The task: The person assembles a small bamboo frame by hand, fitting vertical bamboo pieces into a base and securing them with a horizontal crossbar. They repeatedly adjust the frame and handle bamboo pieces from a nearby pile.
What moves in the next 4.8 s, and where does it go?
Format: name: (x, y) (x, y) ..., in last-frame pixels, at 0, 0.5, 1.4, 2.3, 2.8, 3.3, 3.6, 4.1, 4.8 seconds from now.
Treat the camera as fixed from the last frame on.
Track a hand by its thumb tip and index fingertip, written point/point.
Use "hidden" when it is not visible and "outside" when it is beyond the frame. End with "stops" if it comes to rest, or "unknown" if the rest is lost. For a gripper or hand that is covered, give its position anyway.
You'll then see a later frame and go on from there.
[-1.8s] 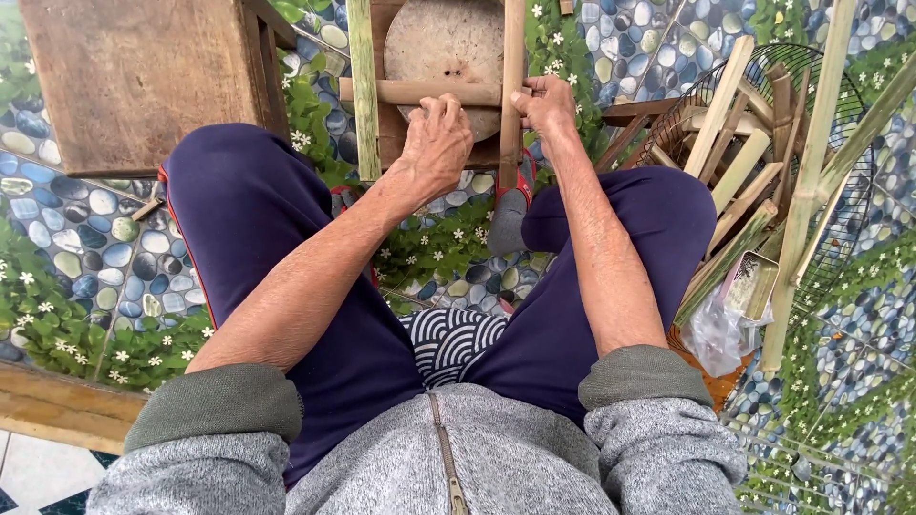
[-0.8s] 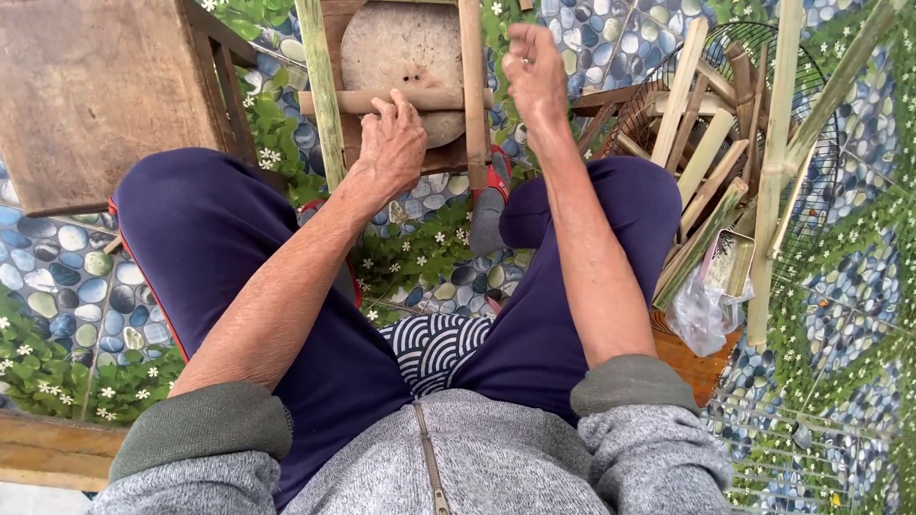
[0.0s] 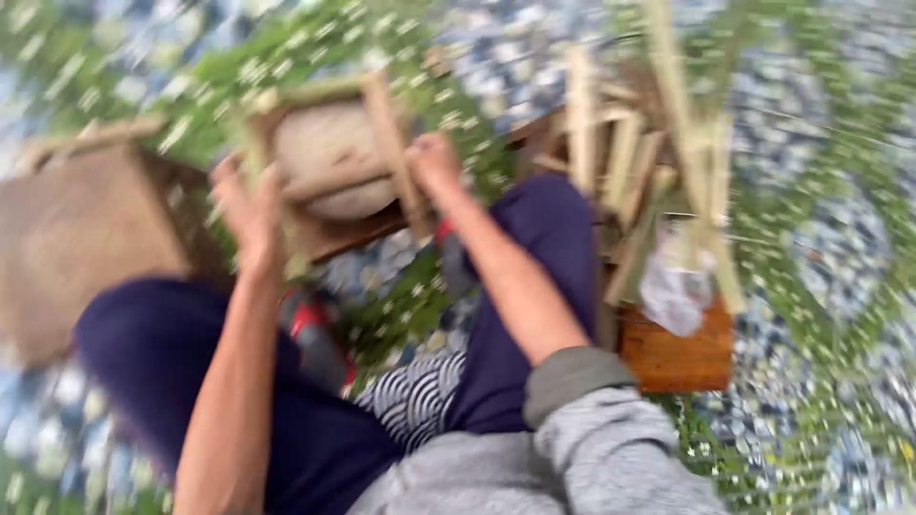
brown bamboo tube: (341, 179) (351, 176) (359, 174) (356, 172) (411, 153) (493, 76) (504, 84) (466, 114) (441, 105)
three-sided bamboo frame: (329, 154) (339, 156) (356, 155) (342, 142) (342, 137) (343, 132) (340, 134) (350, 144) (367, 136)
left hand: (283, 166)/(246, 152) (291, 181)/(254, 167) (299, 170)/(274, 156) (305, 208)/(267, 194) (313, 208)/(284, 195) (316, 205)/(290, 194) (324, 209)/(296, 198) (316, 212)/(270, 196) (445, 156)/(441, 152)
right hand: (416, 149)/(424, 139) (419, 153)/(426, 146) (426, 145)/(430, 129) (426, 152)/(426, 150) (486, 144)/(482, 139) (576, 29)/(582, 23) (601, 53)/(611, 25) (518, 55)/(516, 69) (452, 22)/outside

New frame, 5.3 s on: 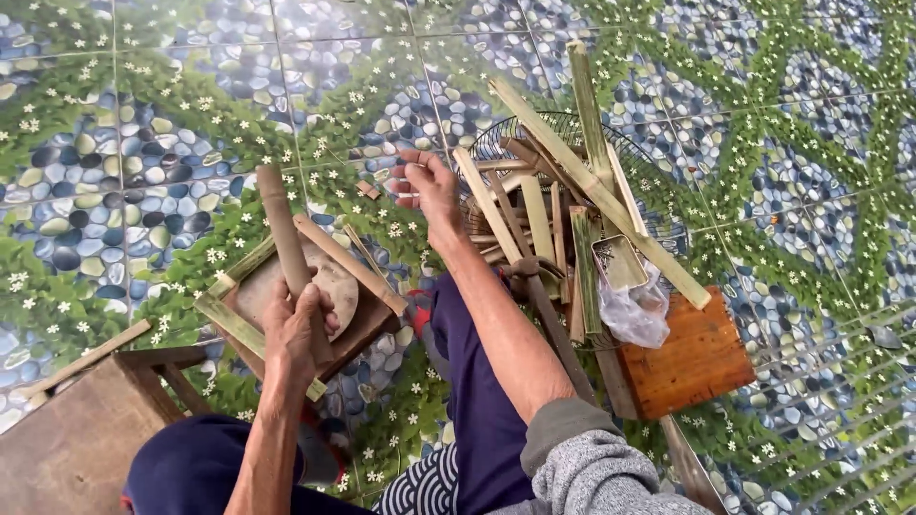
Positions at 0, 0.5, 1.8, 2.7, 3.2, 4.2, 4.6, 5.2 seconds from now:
brown bamboo tube: (292, 260) (248, 259) (240, 246) (240, 240) (241, 234) stops
left hand: (312, 283)/(312, 272) (279, 275)/(276, 266) (287, 267)/(281, 258) stops
right hand: (410, 167)/(404, 154) (327, 288)/(321, 274) (296, 305)/(295, 307) (295, 301)/(297, 302) stops

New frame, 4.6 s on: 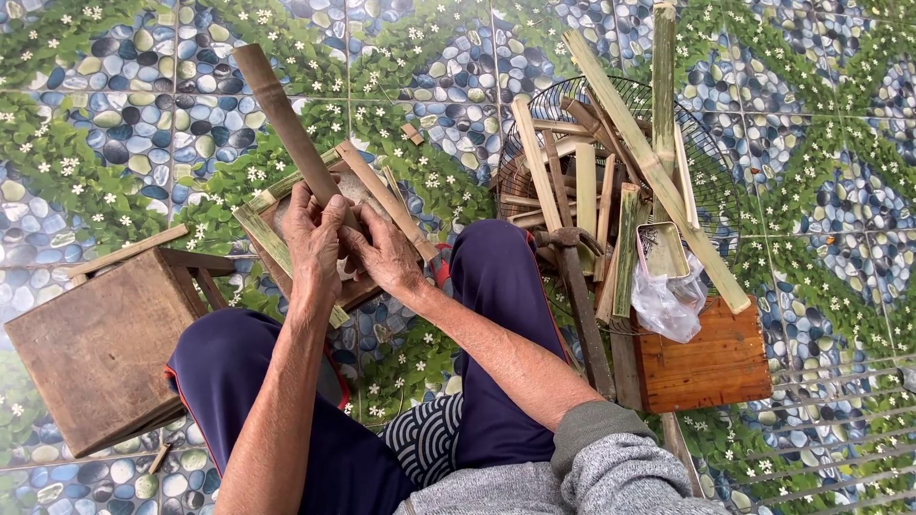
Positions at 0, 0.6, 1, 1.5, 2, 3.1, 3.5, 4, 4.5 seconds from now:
brown bamboo tube: (301, 146) (302, 141) (508, 152) (557, 194) (551, 205) stops
left hand: (343, 196)/(335, 183) (342, 196)/(334, 182) (466, 273)/(452, 217) (487, 304)/(490, 232) (487, 302)/(489, 230) (497, 301)/(495, 230) (497, 302)/(493, 227) (495, 301)/(491, 226) (490, 295)/(485, 222)
right hand: (335, 229)/(334, 229) (339, 225)/(338, 230) (490, 154)/(478, 152) (548, 220)/(546, 209) (602, 223)/(608, 229) (632, 238)/(632, 235) (612, 252)/(610, 254) (616, 227)/(611, 218) (629, 215)/(624, 201)

